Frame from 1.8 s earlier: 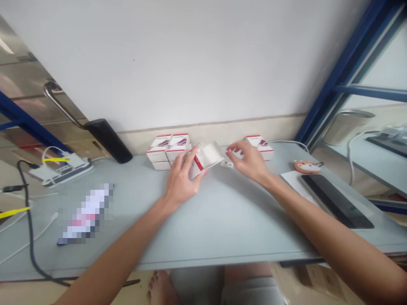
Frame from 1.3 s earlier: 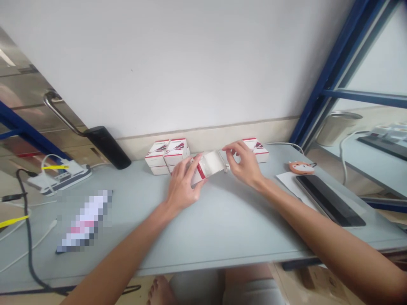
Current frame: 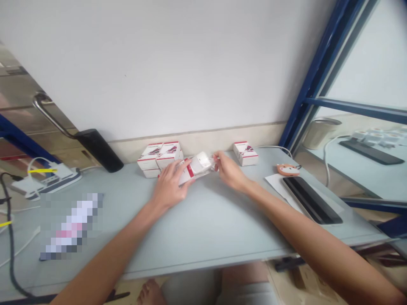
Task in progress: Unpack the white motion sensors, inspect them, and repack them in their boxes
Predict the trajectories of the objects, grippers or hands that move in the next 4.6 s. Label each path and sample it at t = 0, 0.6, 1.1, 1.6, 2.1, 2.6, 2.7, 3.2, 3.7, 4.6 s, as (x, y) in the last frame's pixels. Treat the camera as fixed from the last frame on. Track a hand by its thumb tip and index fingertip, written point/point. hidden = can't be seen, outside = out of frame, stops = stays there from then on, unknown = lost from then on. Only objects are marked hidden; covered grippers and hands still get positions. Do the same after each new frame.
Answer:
white and red cardboard box: (184, 174) (168, 182) stops
white motion sensor: (200, 163) (200, 166) (197, 175) (204, 171) (192, 182) (193, 182) (197, 186) (199, 188) (200, 192) (199, 196)
clear plastic bag: (203, 164) (202, 165) (201, 170) (207, 160) (212, 143) (202, 161) stops
left hand: (190, 180)/(190, 162) (197, 176)/(191, 160) (189, 171)/(202, 170) (199, 179)/(207, 174) (199, 186)/(205, 178) (185, 171)/(203, 172) (189, 173)/(206, 174) (193, 174)/(212, 183) (197, 177)/(210, 199) (195, 179)/(210, 200)
right hand: (218, 162)/(214, 162) (217, 150)/(218, 153) (208, 153)/(210, 163) (215, 150)/(219, 150) (219, 139)/(221, 134) (211, 150)/(198, 154) (213, 152)/(199, 158) (207, 159)/(208, 172) (250, 127)/(251, 140) (259, 128)/(259, 137)

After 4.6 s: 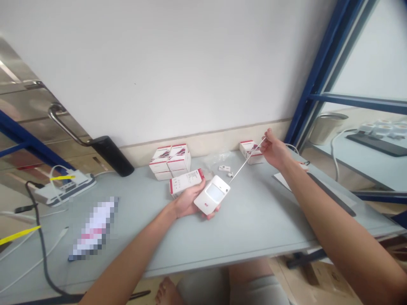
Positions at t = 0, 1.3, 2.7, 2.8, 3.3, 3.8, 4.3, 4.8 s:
white motion sensor: (212, 195) (207, 194) (204, 184) (204, 184) (205, 184) (209, 183) (214, 180) (217, 180)
clear plastic bag: (217, 163) (217, 163) (219, 155) (218, 155) (217, 157) (209, 163) (213, 168) (218, 176)
left hand: (206, 178)/(222, 198) (202, 177)/(218, 193) (197, 171)/(216, 176) (197, 170)/(215, 174) (198, 169)/(204, 166) (211, 179)/(207, 177) (216, 187)/(211, 173) (220, 194)/(217, 178)
right hand: (266, 126)/(266, 135) (215, 172)/(226, 179) (218, 164)/(213, 168) (217, 164)/(213, 169) (212, 166)/(209, 172) (211, 174)/(206, 174) (216, 184)/(211, 173) (223, 192)/(218, 183)

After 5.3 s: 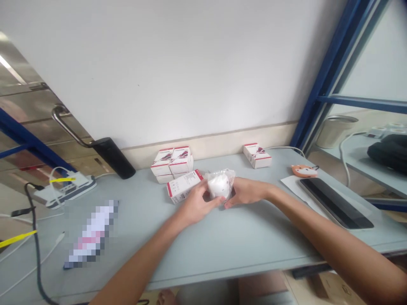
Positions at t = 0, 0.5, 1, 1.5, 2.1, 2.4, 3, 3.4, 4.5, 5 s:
white and red cardboard box: (184, 185) (184, 185) (184, 185) (184, 185) (184, 185) (184, 185) (184, 185) (184, 185) (202, 182) (204, 180)
white motion sensor: (219, 186) (202, 170) (206, 169) (214, 181) (207, 180) (208, 186) (208, 169) (205, 188) (225, 171) (221, 166)
clear plastic bag: (220, 182) (200, 170) (204, 168) (212, 180) (207, 180) (206, 189) (206, 169) (203, 185) (225, 171) (222, 166)
left hand: (223, 197)/(221, 186) (194, 169)/(202, 169) (208, 181)/(189, 155) (208, 189)/(207, 176) (209, 182)/(208, 172) (201, 177)/(212, 169) (202, 174)/(206, 181) unknown
right hand: (225, 209)/(214, 194) (220, 171)/(218, 176) (220, 170)/(227, 171) (225, 164)/(230, 173) (221, 164)/(228, 174) (219, 173)/(228, 182) (228, 159)/(232, 170) (212, 202)/(216, 161) (217, 176)/(229, 153) (223, 170)/(226, 148)

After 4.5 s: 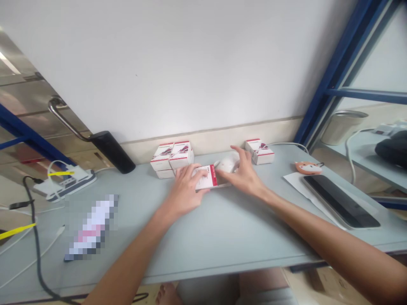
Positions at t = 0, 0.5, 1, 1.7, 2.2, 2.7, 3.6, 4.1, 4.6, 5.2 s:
white motion sensor: (226, 167) (223, 161) (215, 162) hidden hidden hidden hidden hidden hidden hidden
clear plastic bag: (226, 167) (223, 161) (217, 161) hidden hidden hidden hidden hidden hidden hidden
white mounting bracket: hidden hidden hidden (230, 165) (216, 160) (211, 166) (204, 174) (202, 173) (200, 171) hidden
small white mounting piece: hidden hidden hidden hidden (244, 176) (237, 169) (226, 159) hidden hidden hidden
left hand: (206, 187)/(207, 177) (212, 185)/(206, 172) (210, 181)/(202, 169) (210, 181)/(201, 164) (217, 187)/(201, 175) (217, 189)/(210, 173) (213, 182)/(201, 174) (218, 185)/(209, 178) (209, 178)/(199, 166) (217, 186)/(196, 165)
right hand: (218, 171)/(231, 148) (225, 165)/(228, 142) (225, 165)/(223, 150) (229, 167)/(227, 162) (225, 170)/(222, 162) (213, 179)/(208, 178) (228, 161)/(224, 155) (222, 180)/(205, 173) (216, 178)/(212, 160) (216, 178)/(216, 172)

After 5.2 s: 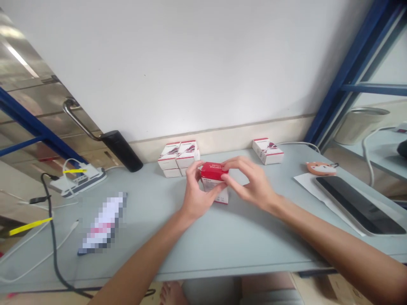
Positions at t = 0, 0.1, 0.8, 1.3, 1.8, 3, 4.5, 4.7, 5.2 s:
white and red cardboard box: (214, 180) (216, 182) (216, 178) (199, 157) (160, 145) (166, 146) stops
white and red cardboard box: (268, 151) (268, 151) (268, 151) (268, 151) (268, 151) (206, 174) (212, 176) (213, 177) (210, 173)
left hand: (225, 185)/(203, 164) (225, 186)/(207, 163) (208, 174)/(202, 164) (175, 159)/(175, 152) (152, 158)/(162, 154) (209, 176)/(196, 157) (215, 187)/(218, 174) (214, 186)/(218, 177) (213, 185)/(209, 183)
right hand: (224, 178)/(224, 171) (228, 172)/(226, 171) (222, 185)/(216, 166) (215, 175)/(208, 162) (161, 157)/(155, 153) (220, 169)/(215, 158) (228, 173)/(220, 167) (223, 183)/(215, 175) (226, 169)/(220, 165)

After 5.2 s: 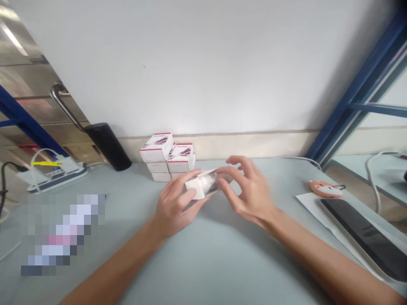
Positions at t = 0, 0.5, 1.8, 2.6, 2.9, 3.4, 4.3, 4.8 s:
white and red cardboard box: (203, 185) (214, 179) (202, 176) stops
white motion sensor: (206, 182) hidden (214, 191) (211, 188) (217, 190) (213, 193) (211, 200) (211, 213)
clear plastic bag: hidden hidden (214, 193) (215, 182) (225, 180) (245, 172) (248, 164) (248, 164)
left hand: (206, 198)/(201, 196) (203, 194)/(210, 173) (217, 190)/(212, 177) (206, 184)/(210, 175) (208, 187)/(215, 179) (209, 195)/(217, 182) (207, 189)/(220, 181) (208, 202)/(225, 197)
right hand: (223, 181)/(216, 175) (230, 167)/(229, 172) (229, 163)/(229, 174) (226, 168)/(226, 175) (239, 154)/(239, 165) (261, 155)/(261, 157) (242, 153)/(234, 166) (279, 139)/(271, 146)

